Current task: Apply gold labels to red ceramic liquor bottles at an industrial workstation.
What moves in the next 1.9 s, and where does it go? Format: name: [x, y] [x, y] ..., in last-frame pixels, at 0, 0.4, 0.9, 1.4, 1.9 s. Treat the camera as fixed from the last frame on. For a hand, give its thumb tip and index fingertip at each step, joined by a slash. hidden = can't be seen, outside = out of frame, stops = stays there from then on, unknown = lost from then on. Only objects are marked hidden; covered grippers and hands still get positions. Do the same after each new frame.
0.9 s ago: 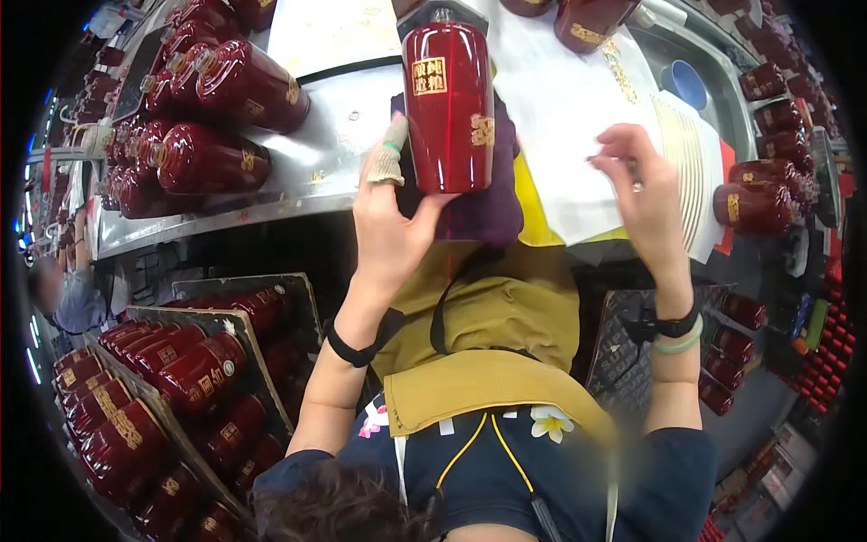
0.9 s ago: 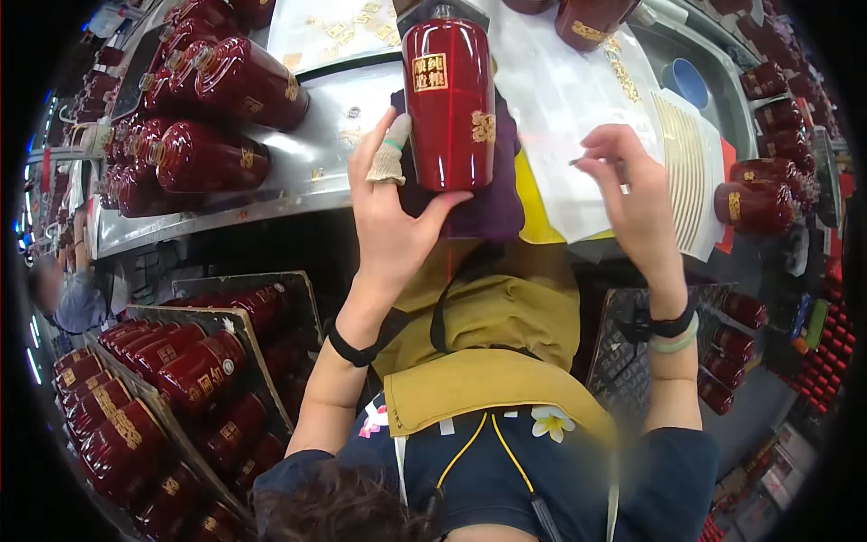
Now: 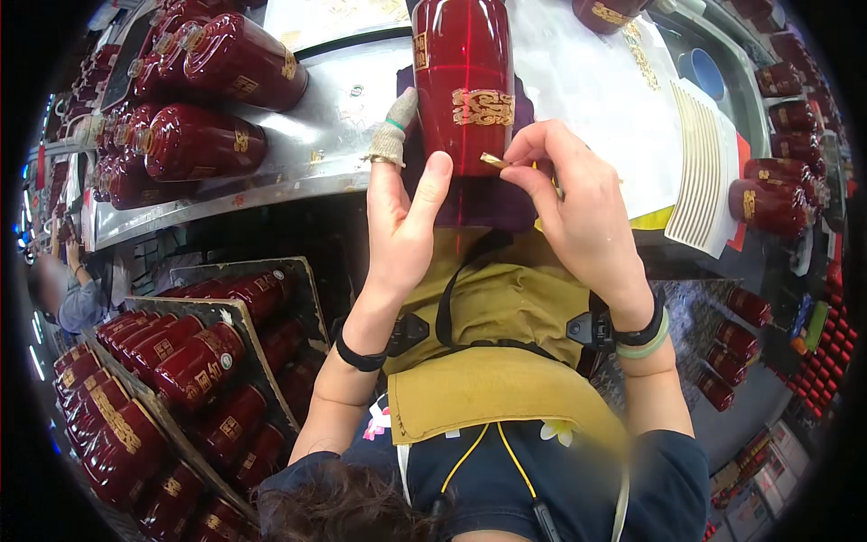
thin gold label strip: [496, 161] [480, 171] stops
left hand: [440, 154]/[411, 98] [464, 171]/[416, 101] [453, 167]/[413, 103] [446, 164]/[412, 104] [443, 165]/[413, 102]
right hand: [512, 173]/[521, 154] [491, 176]/[499, 158] [502, 168]/[522, 171] stops

